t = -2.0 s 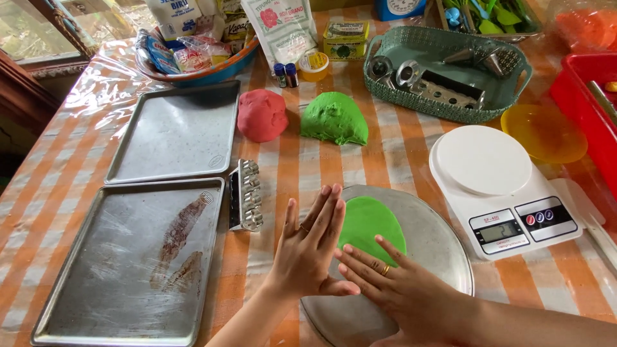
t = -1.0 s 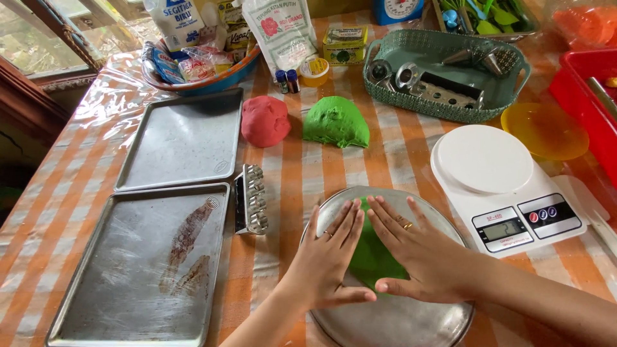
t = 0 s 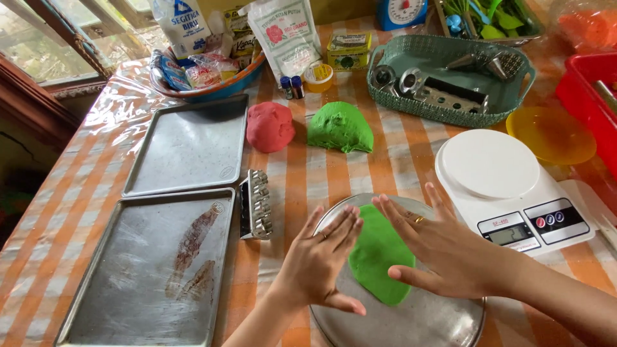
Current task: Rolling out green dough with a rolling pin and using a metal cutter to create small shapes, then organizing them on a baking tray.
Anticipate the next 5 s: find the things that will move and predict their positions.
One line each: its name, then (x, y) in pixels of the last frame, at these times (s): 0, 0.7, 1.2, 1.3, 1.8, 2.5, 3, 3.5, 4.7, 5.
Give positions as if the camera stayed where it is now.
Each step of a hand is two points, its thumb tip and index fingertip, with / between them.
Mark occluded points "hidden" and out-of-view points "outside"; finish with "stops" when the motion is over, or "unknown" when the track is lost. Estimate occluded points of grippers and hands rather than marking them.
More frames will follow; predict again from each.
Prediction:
metal cookie cutter with black handle: (255, 204) (255, 204) (255, 204) (255, 204) (255, 204) (255, 204) (255, 204) (255, 204) (378, 241) (372, 249)
round metal tray: (396, 276) (396, 276) (396, 276) (396, 276) (396, 276) (387, 284) (383, 278) (391, 264) stops
flattened green dough: (381, 254) (376, 251) (372, 251) (371, 248) (372, 251) (373, 263) (359, 259) (371, 263) stops
left hand: (364, 317)/(361, 221) (395, 311)/(366, 227) (319, 259)/(334, 198) (310, 261)/(327, 195) (306, 261)/(327, 197) (340, 246)/(348, 204) (347, 270)/(307, 219) (287, 265)/(296, 240) (362, 258)/(366, 234) (342, 268)/(342, 267)
right hand: (387, 273)/(377, 196) (384, 279)/(366, 225) (375, 275)/(360, 214) (368, 296)/(352, 235) (366, 313)/(343, 239) outside/(355, 263) (434, 338)/(422, 222) (437, 277)/(395, 211) (402, 245)/(392, 235) (397, 250)/(389, 242)

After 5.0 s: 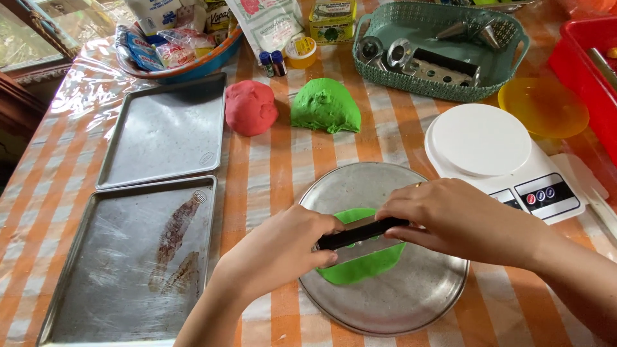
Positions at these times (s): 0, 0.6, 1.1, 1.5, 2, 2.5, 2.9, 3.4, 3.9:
left hand: (329, 258)/(330, 255) (322, 264)/(316, 263) (326, 257)/(326, 254) (317, 255)/(306, 262) (319, 251)/(309, 262) (317, 252)/(307, 267) (293, 251)/(306, 271) (346, 211)/(337, 158) (342, 213)/(344, 163)
right hand: (387, 235)/(379, 227) (381, 243)/(373, 235) (383, 238)/(376, 234) (395, 238)/(379, 232) (398, 235)/(382, 232) (403, 240)/(408, 239) (396, 235)/(411, 236) (355, 197)/(343, 203) (362, 202)/(336, 201)

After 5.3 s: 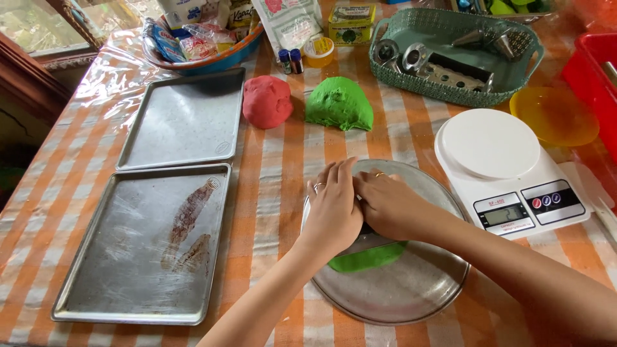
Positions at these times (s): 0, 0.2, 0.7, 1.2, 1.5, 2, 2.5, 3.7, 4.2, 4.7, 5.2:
metal cookie cutter with black handle: (366, 233) (367, 232) (356, 236) (356, 236) (356, 236) (356, 236) (356, 236) (355, 239) (352, 239) stops
left hand: (344, 205)/(355, 161) (345, 200)/(356, 160) (270, 168)/(276, 152) (250, 156)/(256, 160) (246, 161)/(259, 161) (252, 167)/(263, 162) (258, 171)/(267, 159) (314, 240)/(320, 229) (319, 254)/(316, 230) (321, 246)/(319, 231) (317, 251)/(316, 235)
right hand: (368, 201)/(351, 201) (365, 198)/(349, 196) (293, 196)/(288, 193) (272, 212)/(295, 202) (275, 215)/(298, 203) (277, 214)/(295, 205) (290, 195)/(300, 187) (305, 196)/(325, 196) (304, 196)/(325, 199) (305, 196)/(325, 200) (302, 199)/(323, 205)

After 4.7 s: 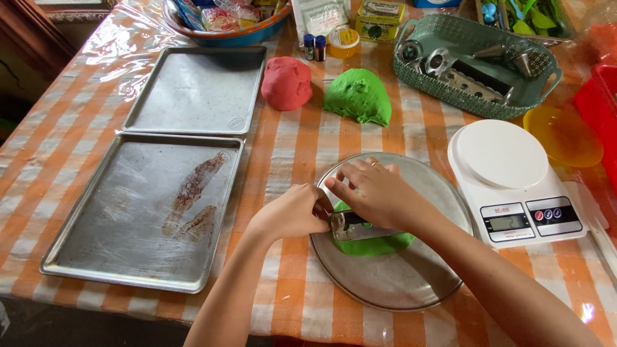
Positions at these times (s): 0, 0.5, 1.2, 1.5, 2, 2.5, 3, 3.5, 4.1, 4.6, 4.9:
metal cookie cutter with black handle: (371, 224) (369, 225) (364, 226) (364, 225) (366, 224) (365, 225) (367, 225) (370, 225) (371, 223) (385, 218) (386, 215)
jagged green dough scrap: hidden hidden hidden hidden hidden hidden hidden (327, 206) (340, 192) (321, 186) (321, 185)
left hand: (331, 231)/(329, 217) (328, 235)/(327, 220) (320, 231)/(318, 224) (323, 223)/(318, 221) (323, 226)/(324, 209) (319, 214)/(315, 209) (324, 190)/(329, 184) (314, 213)/(324, 204) (328, 189)/(330, 202) (406, 163)/(410, 130) (429, 179)/(411, 130)
right hand: (326, 178)/(339, 187) (322, 180)/(337, 191) (320, 182)/(338, 192) (319, 182)/(338, 193) (321, 184)/(338, 194) (320, 185)/(338, 195) (327, 185)/(339, 196) (338, 197)/(332, 202) (346, 201)/(324, 199) (352, 185)/(341, 183) (358, 176)/(349, 171)

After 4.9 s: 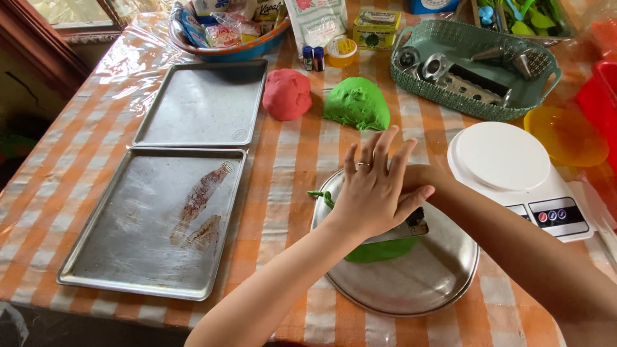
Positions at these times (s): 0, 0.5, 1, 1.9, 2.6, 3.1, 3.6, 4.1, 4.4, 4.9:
metal cookie cutter with black handle: (387, 227) (392, 226) (392, 227) stops
jagged green dough scrap: (326, 198) (326, 200) (402, 164) (470, 168) (532, 139) (583, 115) (534, 140) (523, 146) (515, 153) (525, 154)
left hand: (430, 190)/(410, 142) (431, 191)/(407, 144) (418, 181)/(410, 148) (403, 181)/(407, 152) (397, 181)/(405, 156) (398, 184)/(406, 158) (405, 184)/(405, 159) (405, 183)/(404, 160) (422, 188)/(411, 162) (438, 225)/(416, 168)
right hand: (362, 187)/(353, 183) (380, 181)/(375, 173) (396, 169)/(400, 160) (464, 147)/(459, 136) unknown

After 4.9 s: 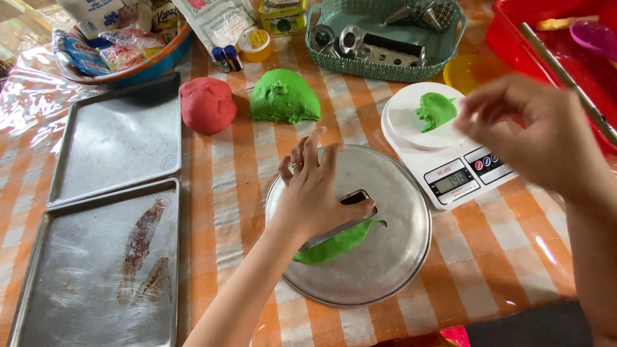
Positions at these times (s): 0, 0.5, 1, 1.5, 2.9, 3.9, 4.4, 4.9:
leaf-shaped green dough strip: (335, 246) (334, 246) (334, 246) (333, 247) (470, 92) (429, 112) (434, 113) (434, 113)
left hand: (374, 204)/(342, 151) (374, 202)/(342, 151) (374, 203)/(342, 152) (373, 202)/(341, 152) (376, 204)/(340, 151) (373, 204)/(341, 152) (372, 204)/(344, 157) (300, 172)/(304, 169)
right hand: (457, 128)/(461, 117) (369, 251)/(377, 222) (367, 250)/(368, 225) (360, 243)/(370, 239) (472, 94)/(500, 64) (426, 65)/(432, 60) (324, 297)/(328, 283) (358, 225)/(358, 217)

